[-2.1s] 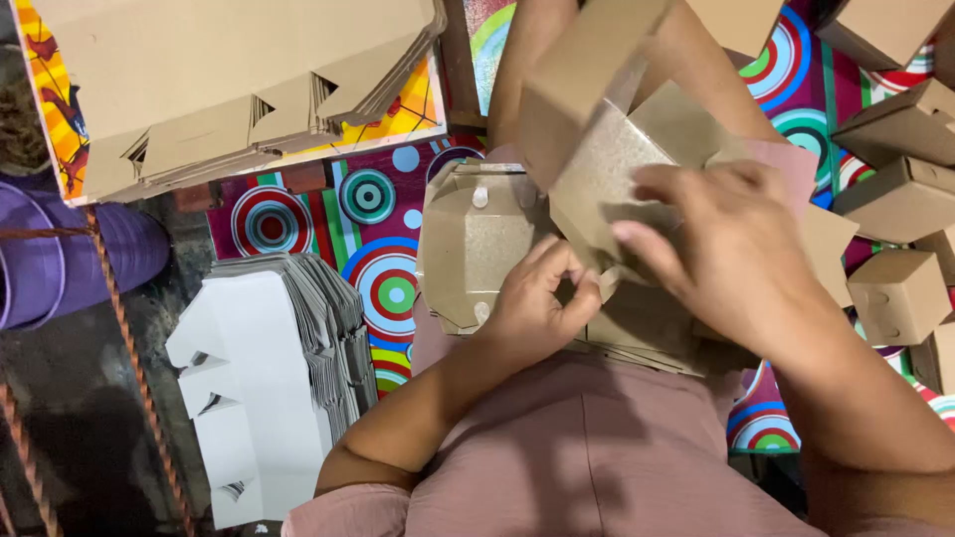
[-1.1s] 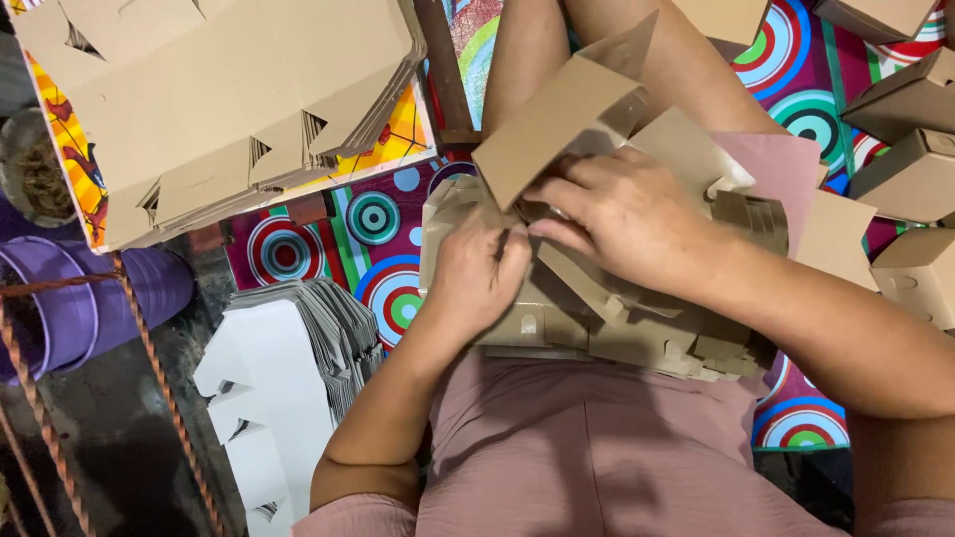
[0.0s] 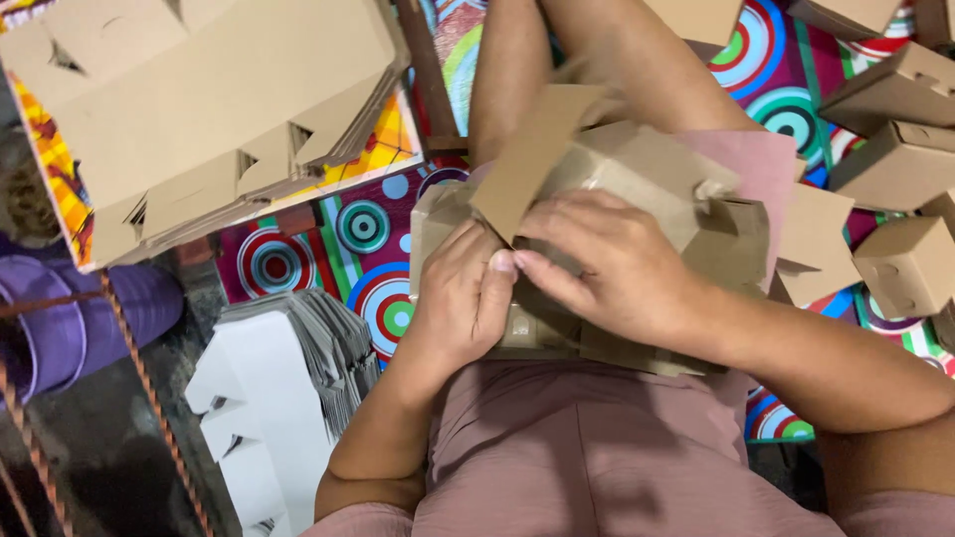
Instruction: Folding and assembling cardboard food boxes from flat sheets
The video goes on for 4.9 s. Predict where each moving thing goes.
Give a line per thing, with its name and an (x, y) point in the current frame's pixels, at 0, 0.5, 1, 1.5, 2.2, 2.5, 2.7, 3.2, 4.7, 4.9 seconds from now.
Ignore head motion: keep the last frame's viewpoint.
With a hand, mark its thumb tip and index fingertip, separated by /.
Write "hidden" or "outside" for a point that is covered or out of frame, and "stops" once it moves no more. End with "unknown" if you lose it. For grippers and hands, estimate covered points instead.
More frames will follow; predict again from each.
brown cardboard food box: (597, 179) (627, 200) (582, 261) (598, 263) (593, 326) stops
brown cardboard food box: (813, 242) (813, 242) (813, 242) (813, 242) (813, 242) (875, 189) outside (645, 222) (570, 223) (568, 228)
left hand: (504, 255)/(510, 269) (518, 297)/(515, 311) (430, 333)/(446, 346) (459, 270)/(429, 221) (464, 274)/(397, 204) (446, 260)/(385, 194) (493, 265)/(457, 192) (610, 266)/(541, 151) (573, 323)/(524, 163) (596, 333)/(537, 175)
right hand: (518, 258)/(518, 232) (531, 284)/(548, 287) (622, 349)/(637, 296) (682, 369)/(687, 322) (791, 284)/(828, 181) (855, 234)/(930, 163) outside (702, 289)/(694, 213) (567, 326)/(584, 190) (559, 329)/(596, 192)

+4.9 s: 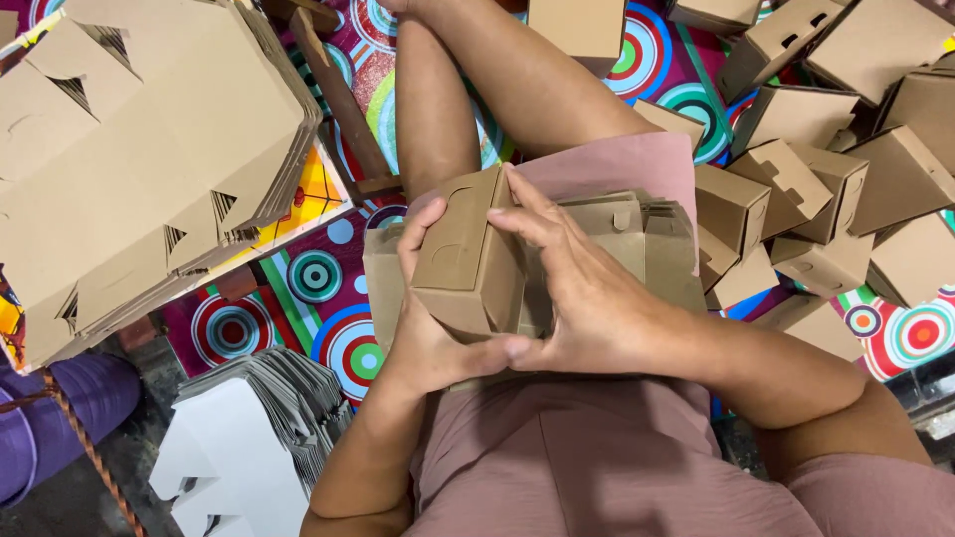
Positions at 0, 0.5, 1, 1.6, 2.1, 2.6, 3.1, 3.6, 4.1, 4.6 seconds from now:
brown cardboard food box: (470, 254) (507, 220) (539, 217) (564, 239) (574, 225) (530, 208) (551, 192) (505, 184) (492, 193) (495, 258)
left hand: (517, 346)/(441, 208) (432, 294)/(407, 186) (522, 379)/(472, 244) (459, 267)/(481, 268) (468, 280)/(480, 288) (483, 284)/(473, 278) (495, 310)/(512, 307) (480, 269)/(466, 287) (459, 280)/(442, 309) (497, 375)/(486, 375)
right hand: (493, 347)/(496, 215) (649, 137)/(678, 68) (516, 253)/(521, 229) (487, 272)/(497, 258) (489, 275)/(495, 266) (489, 292)/(488, 289) (548, 211)/(548, 198) (499, 275)/(515, 262) (498, 237)/(517, 245) (508, 310)/(499, 223)

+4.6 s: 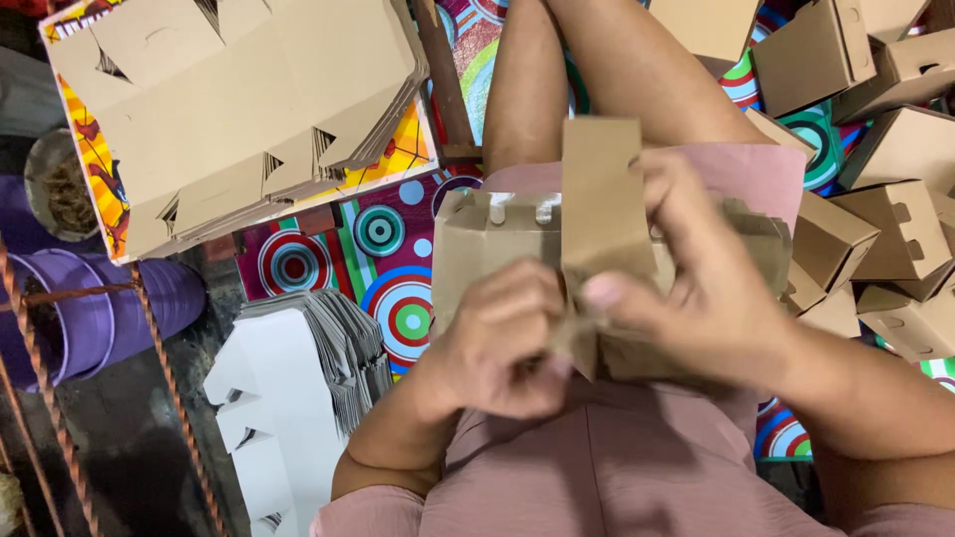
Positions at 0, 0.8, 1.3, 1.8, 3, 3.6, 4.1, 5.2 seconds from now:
brown cardboard food box: (604, 231) (574, 358) (529, 345) (603, 161) (594, 167) (579, 170) (556, 179) (578, 166)
left hand: (570, 351)/(554, 350) (493, 376)/(545, 342) (423, 277)/(482, 257) (518, 282)/(490, 194) (547, 289)/(502, 200) (528, 289)/(526, 288) (538, 287)/(528, 258) (517, 280)/(539, 278)
right hand: (601, 287)/(602, 201) (499, 524)/(542, 522) (649, 332)/(641, 290) (532, 321)/(550, 277) (555, 294)/(574, 294) (574, 295)/(584, 295) (528, 261)/(518, 222) (585, 225)/(597, 235)

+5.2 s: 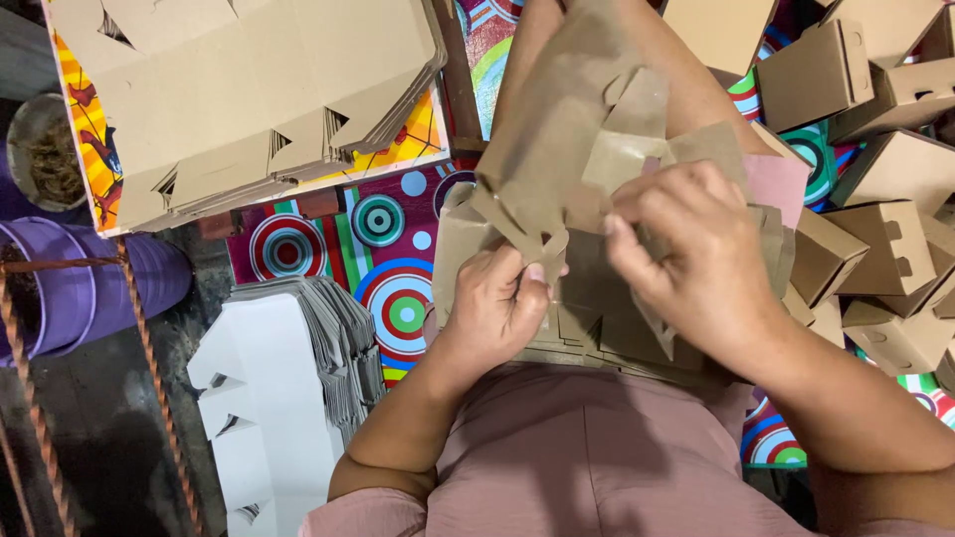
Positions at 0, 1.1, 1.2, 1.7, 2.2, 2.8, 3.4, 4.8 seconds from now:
brown cardboard food box: (604, 157) (624, 183) (622, 186) (620, 202) (600, 294) (594, 280) (597, 282) (599, 322)
brown cardboard food box: (824, 257) (824, 257) (824, 257) (824, 257) (824, 257) (824, 257) (824, 257) (619, 218)
left hand: (534, 268)/(554, 268) (526, 272)/(527, 281) (523, 272)/(517, 293) (501, 292)/(518, 273) (467, 367)/(470, 378) (446, 259)/(435, 272) (472, 283)/(436, 221) (607, 264)/(575, 159)
right hand: (609, 214)/(620, 226) (548, 243)/(563, 244) (545, 241)/(562, 249) (573, 235)/(586, 241) (605, 408)/(573, 315) (775, 268)/(789, 260) (870, 225)/(896, 191) (625, 276)/(661, 175)

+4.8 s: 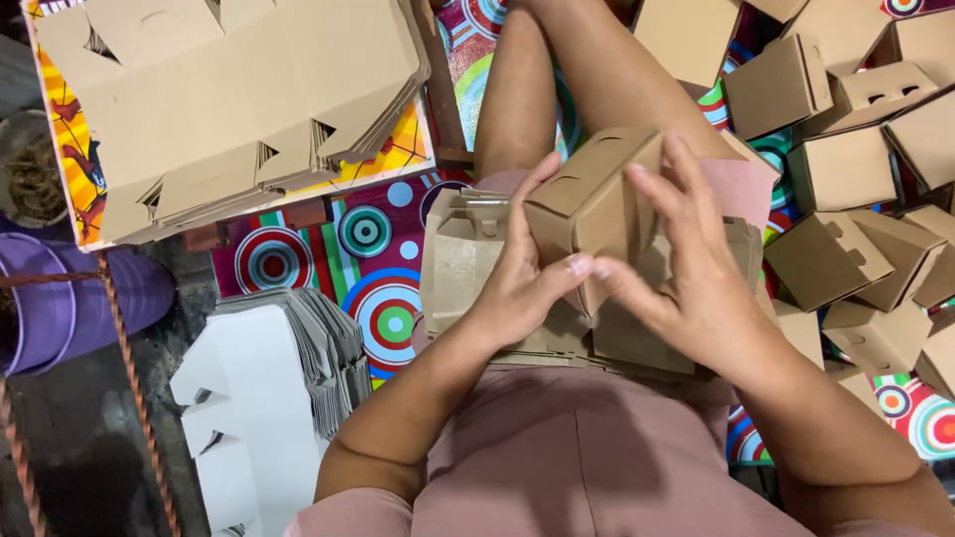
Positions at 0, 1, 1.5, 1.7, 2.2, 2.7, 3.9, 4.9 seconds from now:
brown cardboard food box: (597, 216) (673, 173) (668, 227) (667, 234) (657, 193) (642, 195) (644, 143) (620, 172)
left hand: (586, 258)/(553, 161) (544, 302)/(535, 240) (539, 239)/(534, 268) (545, 243)/(541, 270) (517, 241)/(523, 268) (521, 250)/(525, 277) (525, 240)/(531, 236) (531, 242)/(531, 265)
right hand: (604, 270)/(633, 172) (585, 226)/(574, 190) (579, 242)/(571, 230) (577, 240)/(577, 232) (567, 240)/(580, 243) (571, 236)/(593, 252) (567, 246)/(592, 236) (551, 229)/(568, 231)

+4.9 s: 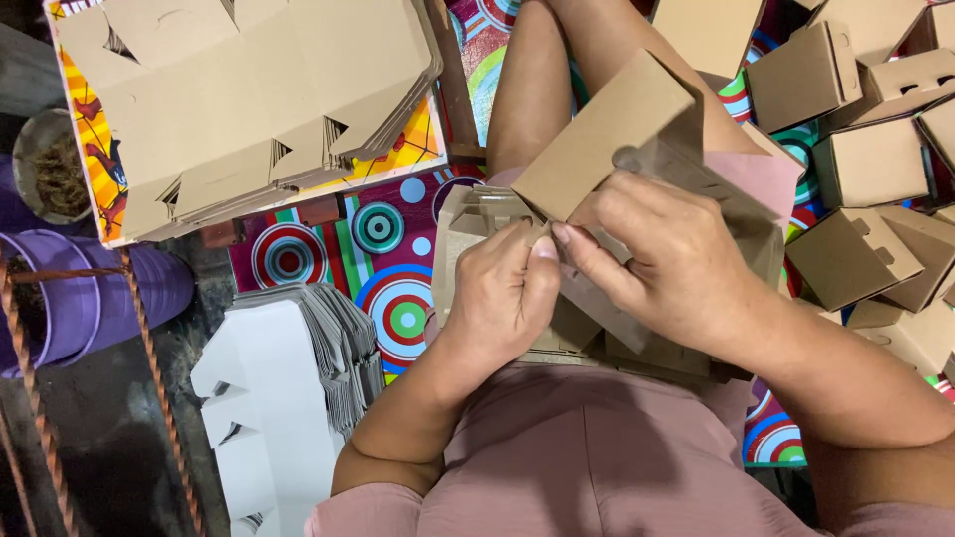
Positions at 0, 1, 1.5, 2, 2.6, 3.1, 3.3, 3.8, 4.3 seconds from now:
brown cardboard food box: (634, 172) (566, 145) (607, 153) (604, 159) (638, 172) (584, 119) (565, 132) (584, 133) (564, 143)
left hand: (542, 243)/(542, 266) (479, 226)/(481, 254) (538, 267)/(546, 254) (559, 286)/(568, 281) (543, 223)/(535, 182) (521, 212)/(511, 221) (515, 231)/(501, 243) (504, 233)/(504, 240) (526, 261)/(500, 289)
right hand: (563, 231)/(580, 233) (606, 283)/(614, 281) (559, 270)/(573, 271) (578, 224)/(609, 243) (589, 211)/(593, 204) (557, 190)/(571, 193) (549, 195)/(581, 163) (528, 212)/(538, 208) (543, 238)/(554, 229)

